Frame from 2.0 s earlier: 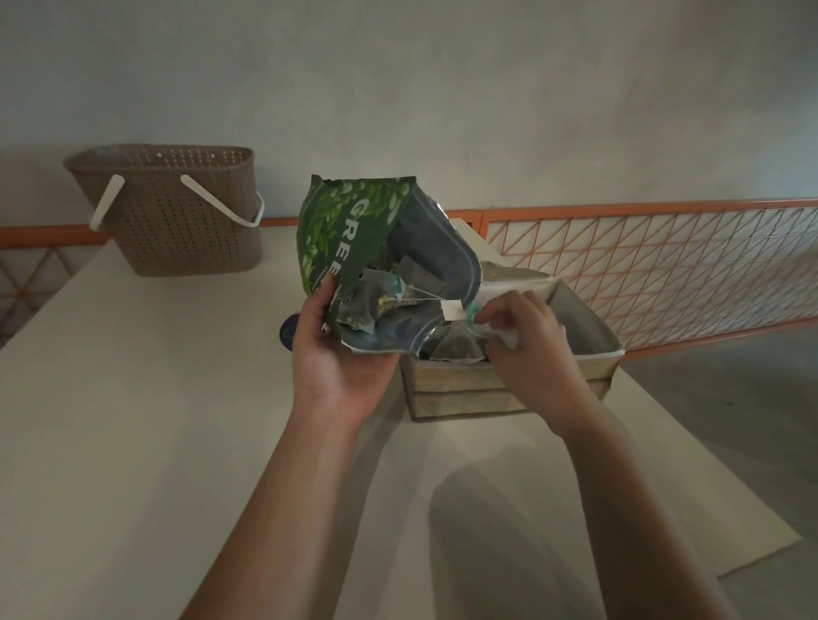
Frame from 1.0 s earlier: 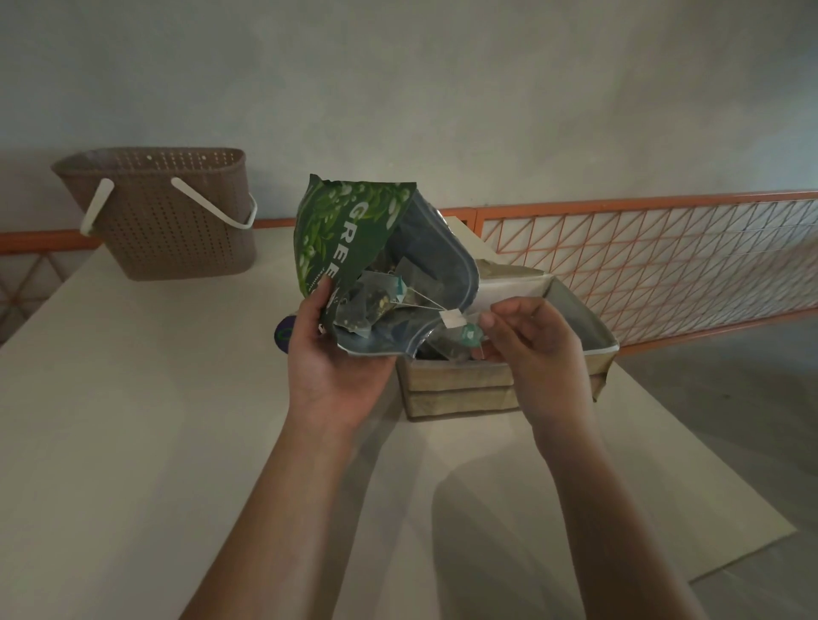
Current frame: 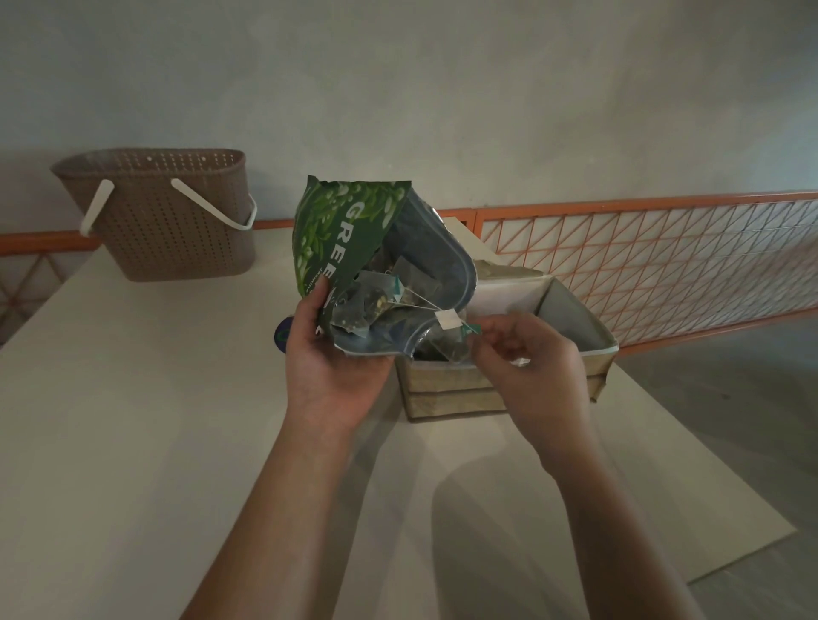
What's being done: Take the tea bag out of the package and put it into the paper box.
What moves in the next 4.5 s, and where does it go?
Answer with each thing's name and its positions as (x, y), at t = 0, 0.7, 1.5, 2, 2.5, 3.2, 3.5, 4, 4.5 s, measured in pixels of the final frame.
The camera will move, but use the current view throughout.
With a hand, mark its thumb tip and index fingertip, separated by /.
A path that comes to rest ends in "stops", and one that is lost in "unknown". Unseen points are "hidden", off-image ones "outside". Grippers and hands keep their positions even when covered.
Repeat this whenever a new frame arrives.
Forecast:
right hand: (468, 341)/(469, 326) (470, 353)/(483, 347) (483, 346)/(487, 332) (463, 334)/(469, 311) (462, 333)/(469, 335) (480, 330)/(486, 335) (477, 344)/(487, 341) (493, 338)/(478, 328) (450, 343)/(476, 329)

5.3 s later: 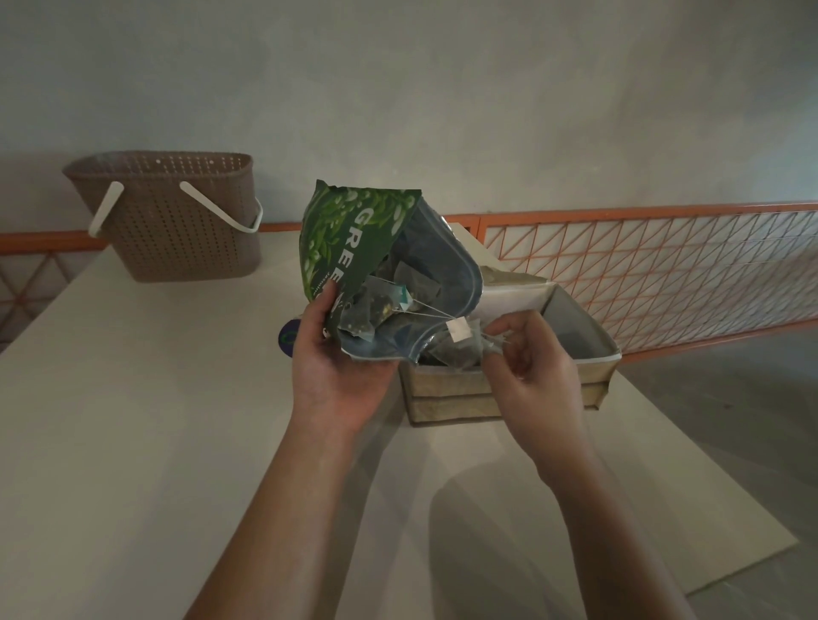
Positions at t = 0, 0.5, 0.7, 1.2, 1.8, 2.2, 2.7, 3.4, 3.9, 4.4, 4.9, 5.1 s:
pyramid tea bag: (459, 349) (453, 357) (457, 374) (466, 381) (477, 347) (464, 347) hidden hidden hidden hidden hidden hidden
pyramid tea bag: (376, 303) (377, 302) (377, 302) (373, 302) (374, 302) (373, 303) (376, 303) (377, 304) (381, 299) (388, 296) (394, 297) (392, 338)
right hand: (485, 349)/(487, 338) (457, 325)/(464, 329) (456, 331)/(454, 348) (433, 354)/(454, 352) (485, 315)/(495, 308) (465, 312)/(480, 294) (484, 330)/(473, 323) (483, 322)/(483, 305) (510, 273)/(499, 277) (514, 276)/(509, 277) (419, 315)/(429, 342) (455, 253)/(440, 268)

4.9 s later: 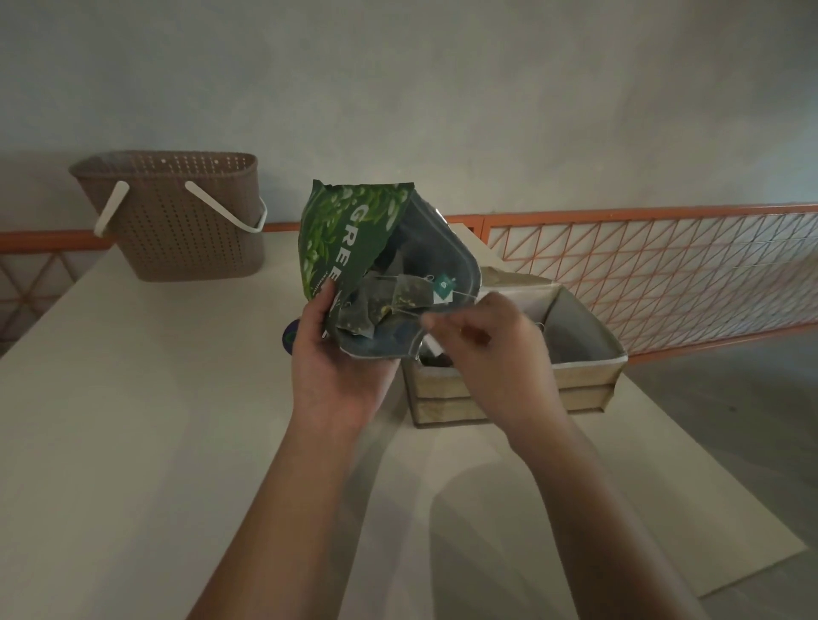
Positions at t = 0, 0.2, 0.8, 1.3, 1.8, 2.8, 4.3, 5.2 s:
pyramid tea bag: (399, 298) (397, 339) hidden hidden hidden hidden hidden hidden
pyramid tea bag: hidden hidden (415, 295) (415, 298) (422, 295) (417, 295) (406, 307) (388, 304)
right hand: (424, 316)/(434, 343) (462, 254)/(446, 269) (536, 244)/(522, 242) (436, 296)/(445, 269) (498, 285)/(503, 284) (504, 315)/(508, 317) (461, 357)/(470, 355) (473, 314)/(472, 325)

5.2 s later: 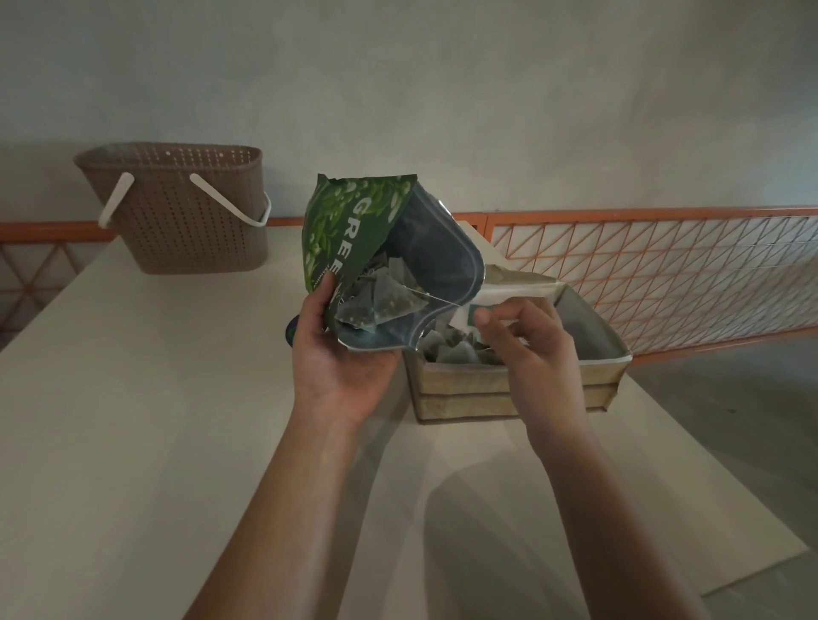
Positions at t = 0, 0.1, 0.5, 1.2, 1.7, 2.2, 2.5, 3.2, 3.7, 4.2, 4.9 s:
right hand: (479, 311)/(478, 322) (485, 310)/(473, 318) (493, 314)/(470, 318) (480, 299)/(467, 322) (477, 302)/(478, 311) (446, 322)/(463, 307) (453, 319)/(449, 325) (463, 320)/(461, 322) (488, 301)/(474, 304) (511, 301)/(492, 294) (480, 274)/(479, 258)

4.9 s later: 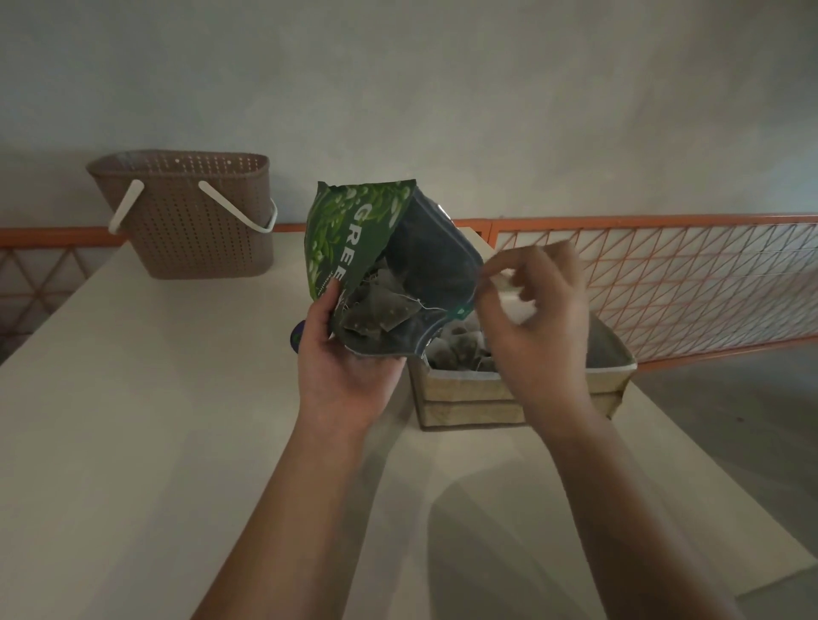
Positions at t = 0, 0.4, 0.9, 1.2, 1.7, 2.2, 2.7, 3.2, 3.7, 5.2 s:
green tea pouch: (390, 265) (387, 257) (382, 258) (389, 249) (363, 250) (368, 255) (364, 259) (374, 253) (354, 249) (377, 243)
pyramid tea bag: (392, 307) (398, 300) (406, 289) (401, 283) (393, 270) (571, 188) hidden hidden hidden hidden
pyramid tea bag: hidden hidden hidden hidden hidden hidden hidden hidden (357, 268) (618, 50)
left hand: (347, 284)/(378, 268) (344, 286)/(378, 271) (337, 281)/(378, 263) (339, 281)/(376, 265) (326, 277)/(367, 257) (320, 275)/(359, 249) (320, 276)/(365, 255) (313, 269)/(361, 260) (316, 273)/(365, 261) (323, 265)/(382, 253)
right hand: (485, 283)/(484, 266) (382, 309)/(391, 295) (453, 227)/(437, 225) (352, 300)/(342, 299) (397, 237)/(397, 239) (603, 164)/(600, 158) (448, 234)/(425, 220) (328, 310)/(329, 305) (344, 255)/(335, 250) (607, 81)/(628, 87)

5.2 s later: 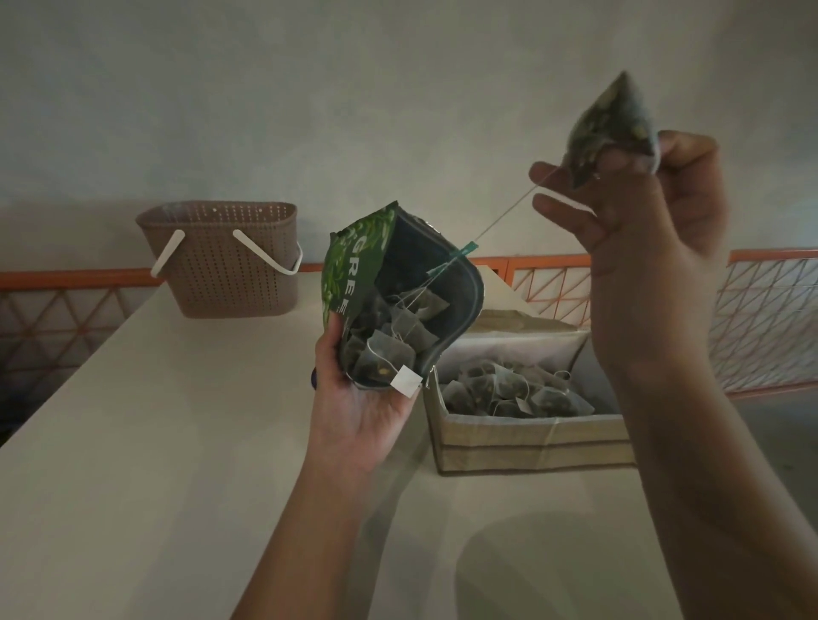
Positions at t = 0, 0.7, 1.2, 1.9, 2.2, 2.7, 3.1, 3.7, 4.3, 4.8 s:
pyramid tea bag: (613, 132) (485, 363) hidden hidden hidden hidden hidden hidden hidden hidden
pyramid tea bag: (412, 331) (417, 338) (420, 337) (482, 356) (468, 382) (475, 388) hidden hidden hidden hidden
pyramid tea bag: (383, 357) (394, 366) (402, 371) (417, 363) (407, 360) (408, 358) (399, 352) (393, 360) (401, 363) (399, 363)
left hand: (345, 313)/(400, 300) (364, 316)/(416, 305) (375, 322)/(419, 316) (365, 322)/(405, 308) (361, 320)/(400, 308) (358, 322)/(400, 309) (358, 318)/(399, 306) (359, 324)/(407, 310) (361, 324)/(402, 312) (360, 322)/(406, 306)
right hand: (605, 156)/(625, 163) (497, 342)/(496, 341) (439, 350)/(437, 340) (499, 351)/(509, 342) (468, 410)/(481, 376) (466, 384)/(472, 375) (477, 313)/(451, 307) (401, 371)/(418, 345) (419, 336)/(444, 333) (434, 324)/(399, 321)

